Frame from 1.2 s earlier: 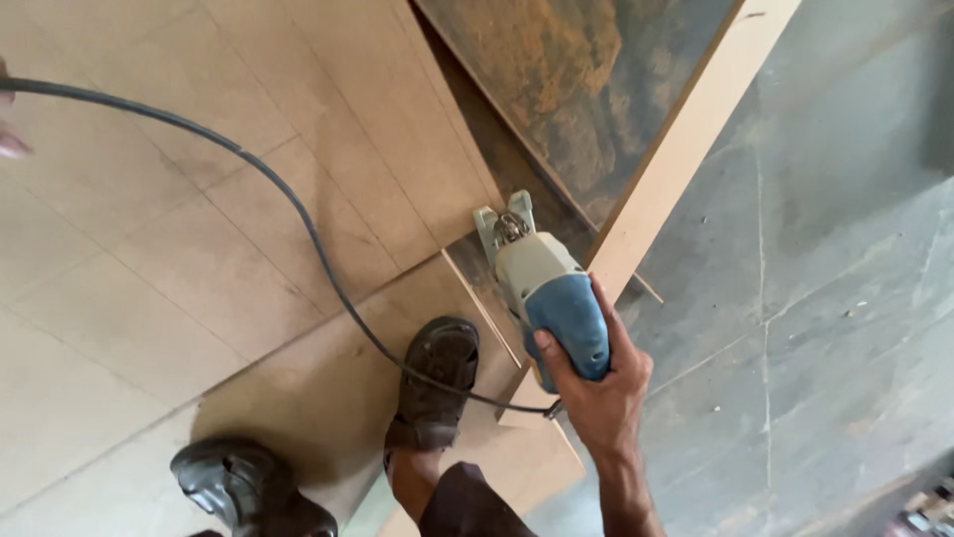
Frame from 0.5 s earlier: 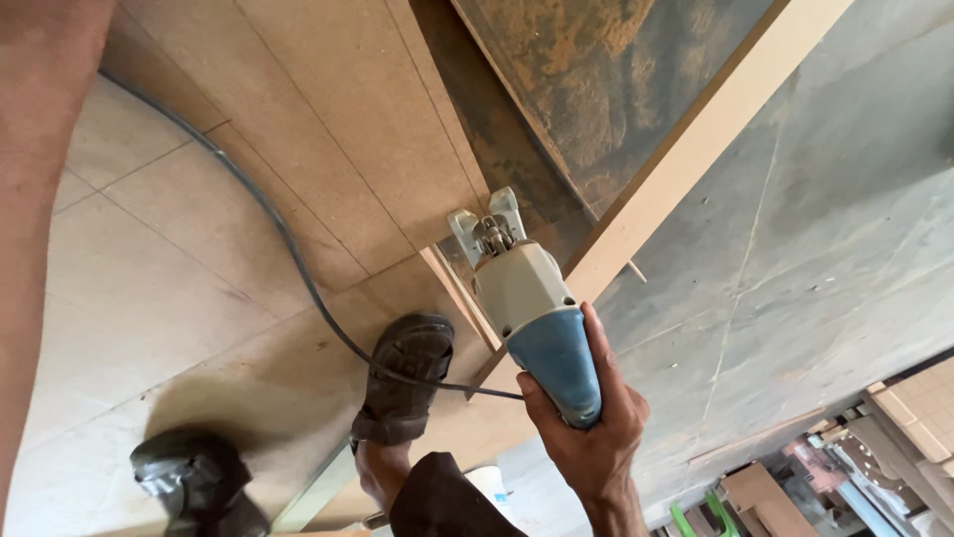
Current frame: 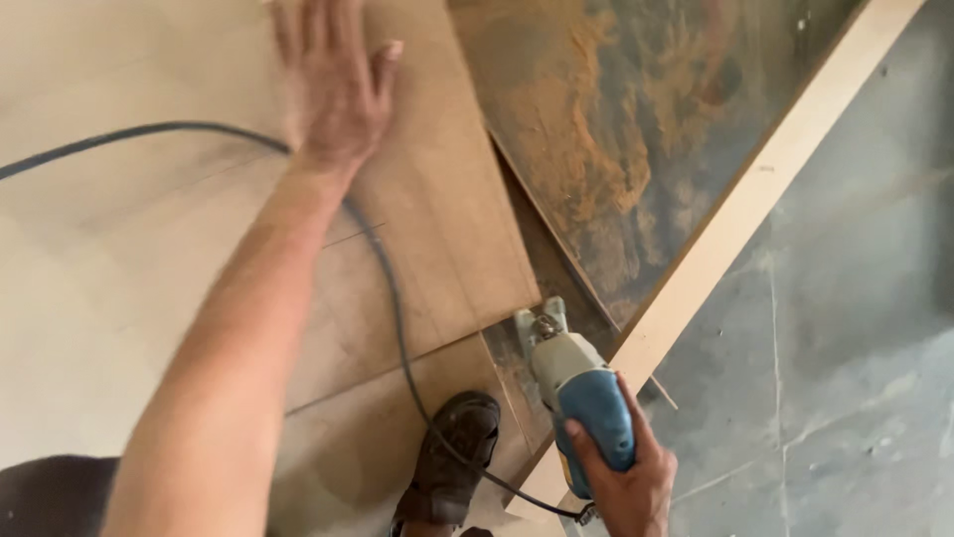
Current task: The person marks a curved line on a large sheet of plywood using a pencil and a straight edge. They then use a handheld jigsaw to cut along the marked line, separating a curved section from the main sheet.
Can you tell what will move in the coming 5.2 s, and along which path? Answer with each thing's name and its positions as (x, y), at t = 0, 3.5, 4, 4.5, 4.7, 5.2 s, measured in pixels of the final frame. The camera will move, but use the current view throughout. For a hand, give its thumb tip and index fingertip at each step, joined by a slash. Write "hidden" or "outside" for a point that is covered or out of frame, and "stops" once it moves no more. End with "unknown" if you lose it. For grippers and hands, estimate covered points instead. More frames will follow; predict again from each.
blue and grey corded jigsaw: (577, 388) (562, 315) (561, 328) (566, 315) stops
right hand: (574, 424)/(623, 375) (554, 366)/(608, 308) stops

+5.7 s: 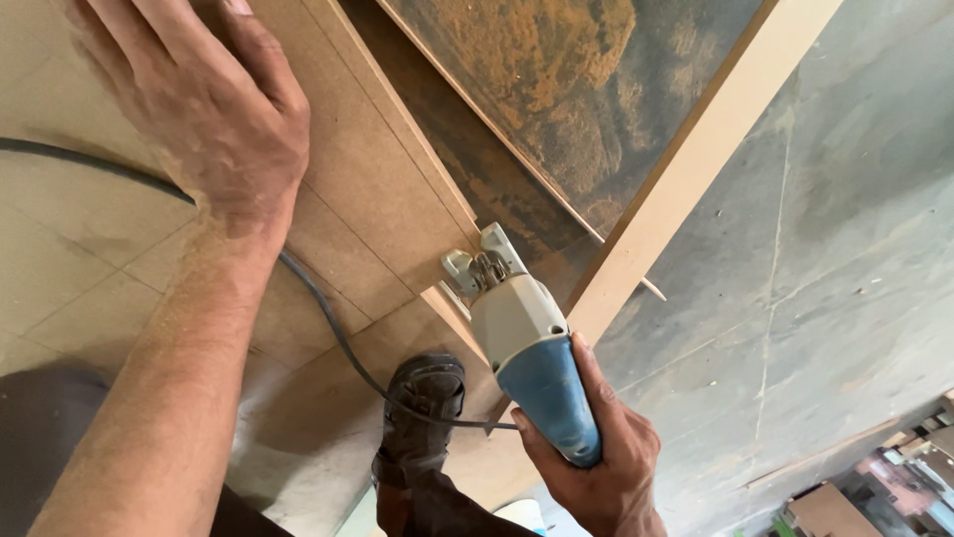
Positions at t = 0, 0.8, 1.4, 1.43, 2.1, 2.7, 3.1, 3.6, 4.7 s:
blue and grey corded jigsaw: (529, 345) (528, 343) (524, 339) (524, 338) (521, 338) (522, 334) (518, 334) (516, 332) (511, 331)
left hand: (239, 35)/outside (243, 32)/outside (241, 49)/outside (245, 48)/outside (252, 49)/outside (236, 58)/outside (247, 36)/outside (249, 32)/outside (242, 25)/outside
right hand: (521, 413)/(582, 335) (519, 413)/(580, 332) (516, 409)/(577, 328) (515, 409)/(577, 327) (515, 408)/(577, 328) (514, 405)/(577, 322) (512, 405)/(576, 322) (510, 402)/(574, 320) (507, 400)/(570, 316)

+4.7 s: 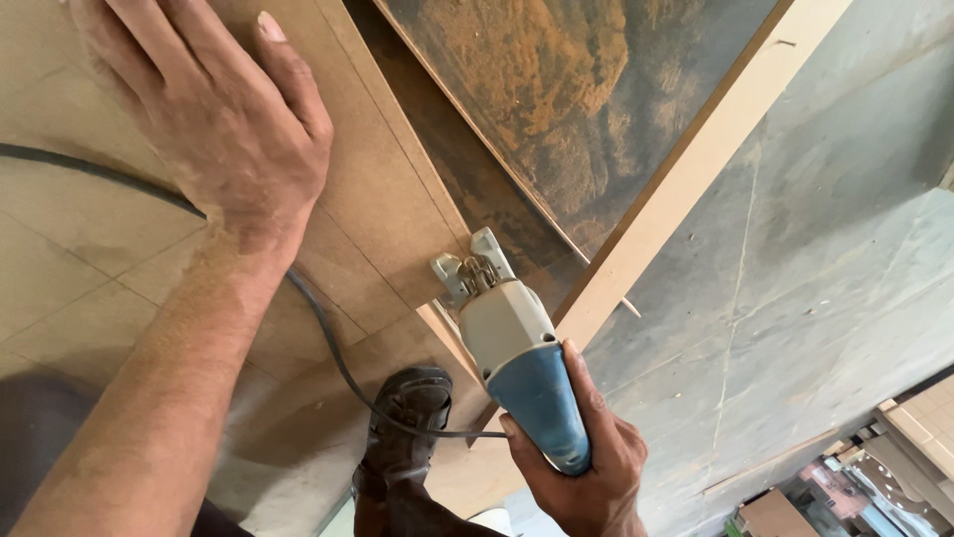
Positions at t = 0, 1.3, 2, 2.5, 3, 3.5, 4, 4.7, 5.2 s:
blue and grey corded jigsaw: (517, 352) (518, 346) (516, 343) (517, 341) (515, 339) (514, 337) (512, 333) stops
left hand: (271, 44)/outside (269, 37)/outside (271, 36)/outside (273, 37)/outside (271, 31)/outside (271, 36)/outside (266, 25)/outside (260, 16)/outside (263, 18)/outside
right hand: (511, 419)/(575, 340) (509, 415)/(572, 334) (508, 412)/(573, 331) (507, 409)/(572, 327) (504, 407)/(571, 325) (505, 406)/(570, 322) stops

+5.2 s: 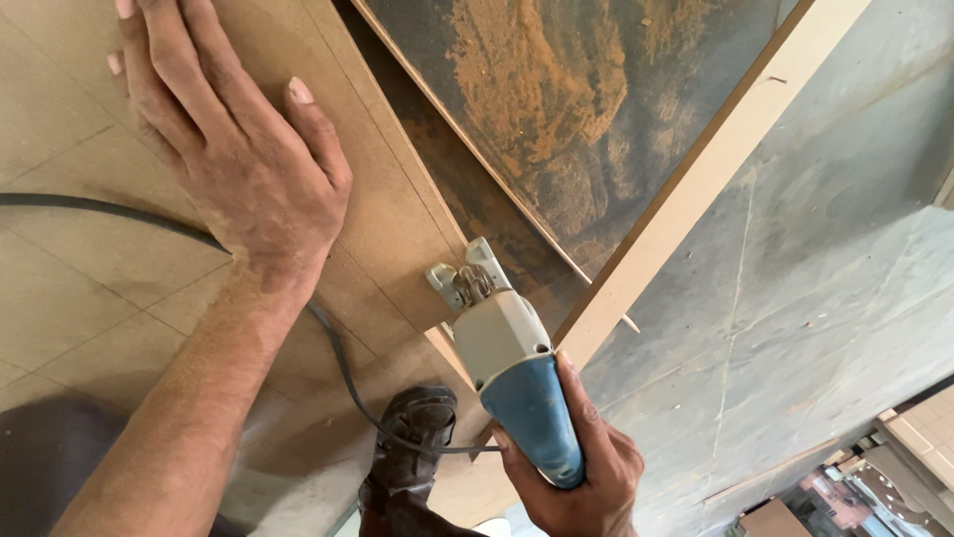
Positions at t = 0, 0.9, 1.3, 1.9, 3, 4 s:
blue and grey corded jigsaw: (513, 362) (508, 356) (506, 356) (505, 353) (501, 349) (496, 341)
right hand: (504, 430)/(567, 352) (500, 425)/(563, 347) (499, 425)/(564, 344) (497, 423)/(563, 343) (491, 419)/(559, 337) (489, 413)/(556, 331)

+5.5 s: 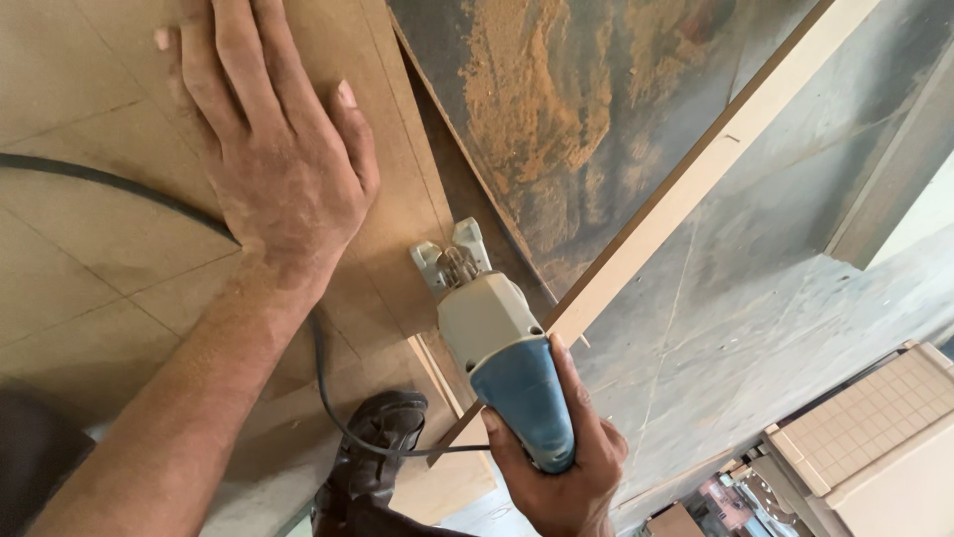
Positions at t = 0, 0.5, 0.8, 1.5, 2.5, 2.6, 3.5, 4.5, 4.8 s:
blue and grey corded jigsaw: (501, 345) (500, 341) (500, 341) (499, 337) (499, 331) (500, 330) (500, 321) stops
right hand: (493, 411)/(560, 337) (491, 406)/(560, 335) (492, 407)/(560, 332) (492, 405)/(564, 326) (487, 404)/(562, 321) (487, 403)/(561, 321) (488, 397)/(564, 312) (487, 390)/(565, 306) unknown

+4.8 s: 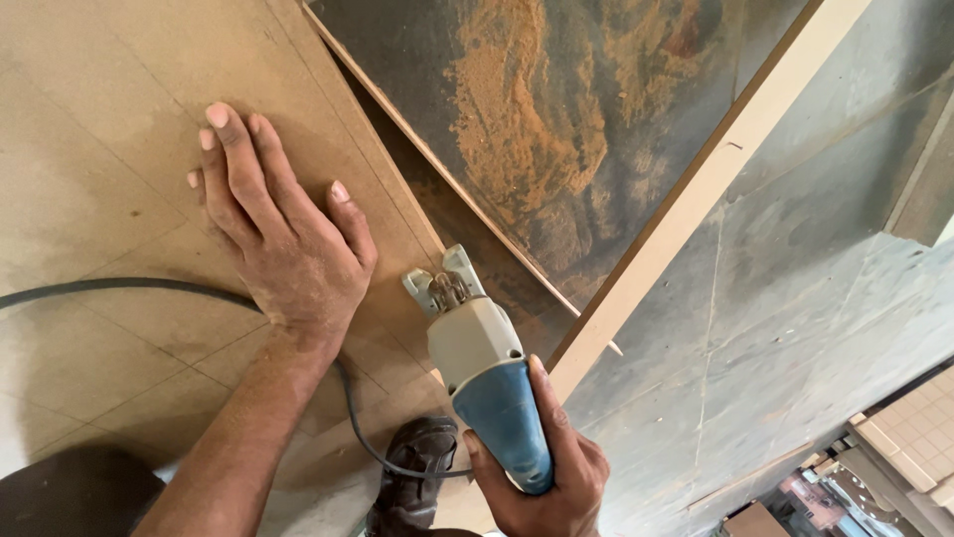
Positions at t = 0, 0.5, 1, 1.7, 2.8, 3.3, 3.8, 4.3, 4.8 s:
blue and grey corded jigsaw: (485, 368) (482, 363) (480, 365) (478, 359) (475, 354) (473, 351) (470, 349) (469, 347) (465, 343)

